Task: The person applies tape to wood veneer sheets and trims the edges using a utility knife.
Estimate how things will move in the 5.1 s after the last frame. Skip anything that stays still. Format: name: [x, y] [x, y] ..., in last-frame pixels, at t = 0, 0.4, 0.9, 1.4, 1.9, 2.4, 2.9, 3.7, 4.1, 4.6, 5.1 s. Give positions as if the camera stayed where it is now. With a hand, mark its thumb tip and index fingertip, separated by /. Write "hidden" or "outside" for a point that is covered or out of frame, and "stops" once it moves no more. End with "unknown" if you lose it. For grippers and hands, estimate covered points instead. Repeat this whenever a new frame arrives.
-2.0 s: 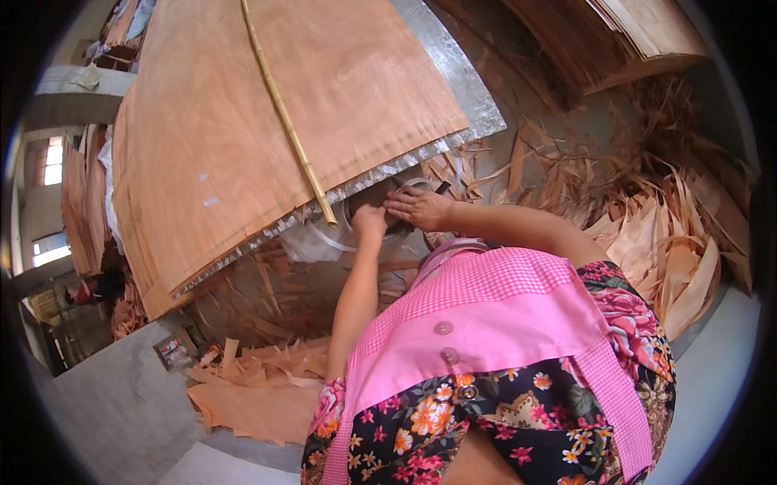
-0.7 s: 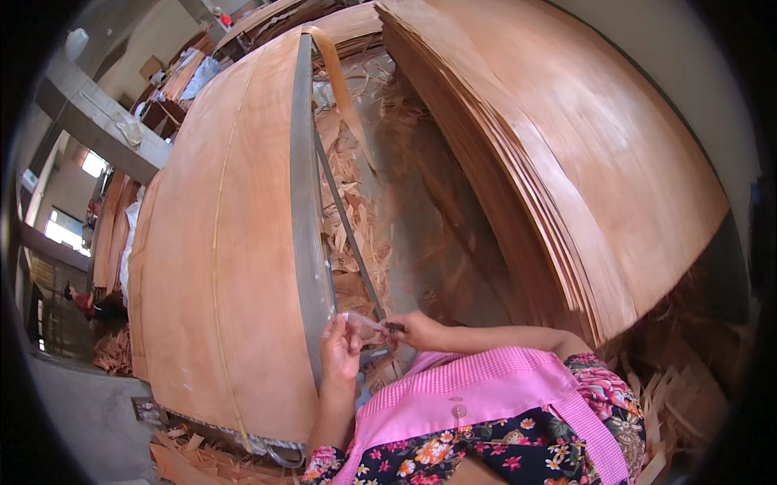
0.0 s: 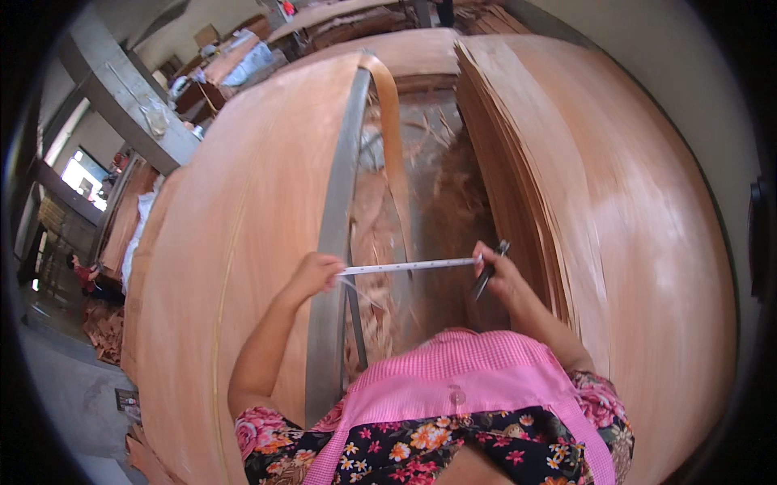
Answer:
black utility knife: [490, 268] [442, 160] [409, 96] [395, 81] [359, 42] [349, 47] [341, 50] [383, 45] [387, 47] [395, 49] [398, 49]
white tape strip: [407, 266] [351, 207] [310, 150] [325, 61] stops
wide tapered veneer strip: [391, 127] [391, 127] [391, 127] [382, 128] [346, 105] [336, 99] [324, 153] [346, 173] [364, 137] [385, 123] [391, 122]
left hand: [339, 267]/[341, 273] [286, 152]/[279, 145] [291, 98]/[282, 95] [379, 91]/[378, 96] [396, 65]/[389, 66] [384, 112]/[373, 119] [299, 172]/[293, 181] [306, 218]/[309, 225] [324, 161]/[317, 172] [368, 160]/[363, 176] [377, 155]/[370, 169]
right hand: [483, 249]/[478, 244] [429, 149]/[427, 151] [398, 93]/[397, 95] [386, 82]/[389, 82] [354, 45]/[357, 45] [334, 1]/[330, 2] [332, 48]/[332, 47] [370, 44]/[370, 44] [391, 46]/[391, 44] [396, 49]/[393, 44] [398, 50]/[396, 45]

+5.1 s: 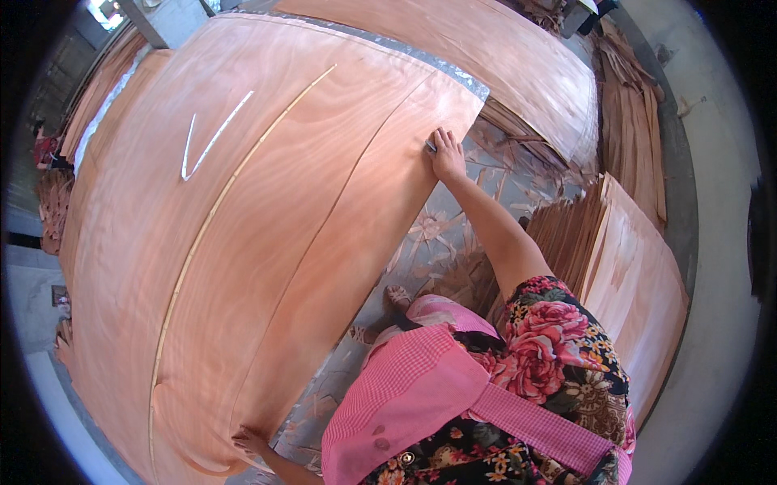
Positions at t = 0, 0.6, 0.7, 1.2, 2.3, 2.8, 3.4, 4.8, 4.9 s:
black utility knife: [431, 147] [368, 197] [318, 306] [283, 397] [292, 373] [365, 278] [352, 295] [244, 453] [243, 451]
wide tapered veneer strip: [346, 249] [313, 352] [304, 359] [262, 434] [274, 419] [311, 363] [318, 351] [270, 441] [270, 443]
left hand: [240, 426]/[229, 437] [258, 422]/[248, 438] [262, 418]/[251, 434] [218, 478]/[222, 471] [273, 455]/[253, 450] [266, 461]/[252, 457] [256, 455]/[241, 456] [252, 466]/[242, 465] [246, 469]/[238, 467]
right hand: [431, 151]/[438, 130] [362, 203]/[361, 205] [318, 311]/[314, 305] [273, 400]/[276, 395] [283, 374]/[281, 368] [365, 284]/[365, 262] [353, 301]/[354, 277] [246, 453]/[246, 451] [248, 452]/[249, 449]

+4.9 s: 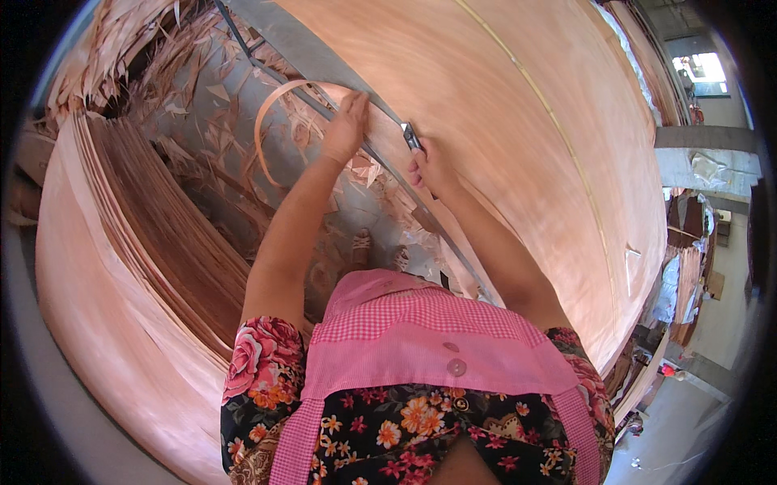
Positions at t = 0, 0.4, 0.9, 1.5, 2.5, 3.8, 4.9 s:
black utility knife: [413, 141] [394, 127] [390, 119] [435, 155] [419, 143] [527, 266] [568, 351]
wide tapered veneer strip: [447, 218] [438, 198] [446, 199] [439, 188] hidden [535, 307] [566, 368]
left hand: [365, 118]/[371, 102] [359, 125]/[354, 85] [370, 131]/[357, 86] [373, 124]/[381, 92] unknown
right hand: [414, 152]/[410, 150] [405, 138]/[394, 124] [407, 125]/[402, 122] [452, 168]/[448, 155] [434, 161]/[428, 146] [533, 274]/[528, 266] [572, 363]/[572, 352]

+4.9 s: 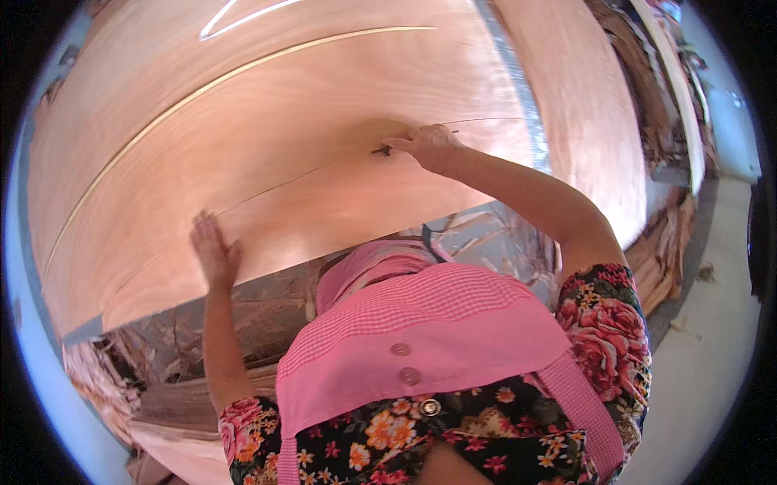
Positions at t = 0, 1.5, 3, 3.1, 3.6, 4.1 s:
black utility knife: [384, 150] [518, 82] [458, 13] [562, 44] [568, 295] [307, 211]
white tape strip: [218, 32] [218, 32] [274, 14] [354, 26] [452, 407] [301, 248]
wide tapered veneer strip: [352, 204] [354, 208] [314, 208] stops
thin curved veneer offcut: hidden [380, 147] [334, 78] stops
left hand: [234, 242]/[211, 214] [242, 245]/[211, 225] [244, 242]/[219, 217] [243, 241]/[218, 216] [244, 234]/[227, 213] [265, 228]/[247, 206]
right hand: [425, 146]/[395, 141] [514, 95]/[511, 91] [473, 4]/outside [585, 45]/[578, 23] [563, 310]/[565, 287] [302, 239]/[296, 232]

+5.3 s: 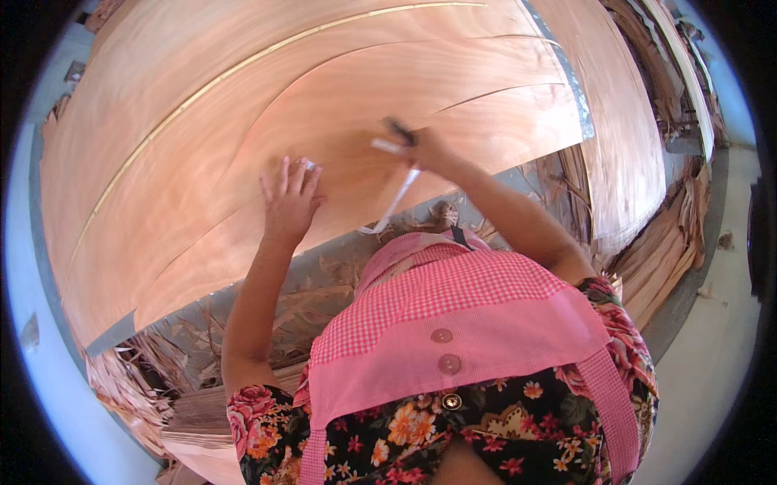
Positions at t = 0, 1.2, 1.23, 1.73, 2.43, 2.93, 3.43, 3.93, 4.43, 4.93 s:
black utility knife: [402, 133] [543, 85] [541, 82] [560, 111] [545, 152] [240, 214] [236, 214] [196, 258] [175, 261] [242, 284]
white tape strip: [398, 196] [571, 127] [570, 125] [570, 100] [558, 181] [248, 275] [208, 265] [175, 303] hidden hidden
left hand: [321, 197]/[316, 169] [534, 94]/[537, 74] [534, 94]/[538, 75] [537, 97]/[541, 83] [386, 157]/[373, 145] [234, 241]/[215, 231] [240, 235]/[227, 216] [174, 292]/[164, 281] [179, 289]/[167, 274] [164, 300]/[160, 290]
right hand: [393, 144]/[396, 147] [534, 93]/[535, 99] [533, 91]/[534, 98] [550, 108]/[548, 116] [534, 164]/[529, 160] [241, 233]/[250, 237] [226, 222]/[234, 227] [197, 273]/[203, 271] [178, 268]/[181, 263] [230, 283]/[237, 280]

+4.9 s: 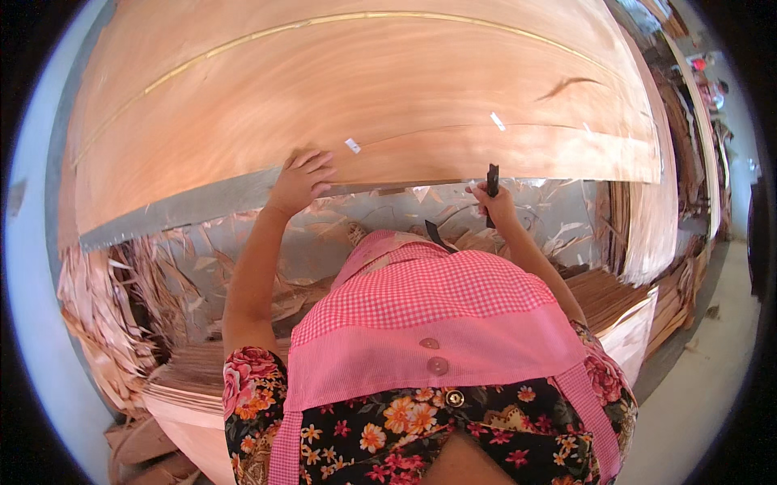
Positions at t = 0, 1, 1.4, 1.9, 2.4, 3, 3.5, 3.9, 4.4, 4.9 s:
black utility knife: [492, 194] [518, 223] [494, 220] [395, 92] [287, 66] hidden hidden outside [500, 173] [486, 167]
white tape strip: hidden [505, 223] [477, 242] [430, 165] [420, 163] stops
narrow pointed veneer strip: hidden [420, 190] [280, 197] [226, 289] [95, 326] [46, 285] [120, 178] [277, 141] [250, 191] [279, 193]
left hand: [327, 186]/[333, 170] [360, 198]/[366, 187] [137, 271]/[134, 261] [103, 406]/[100, 407] unknown
right hand: [474, 190]/[475, 191] [505, 225]/[504, 223] [482, 220]/[483, 216] [386, 110]/[396, 109] [280, 102]/[271, 64] unknown

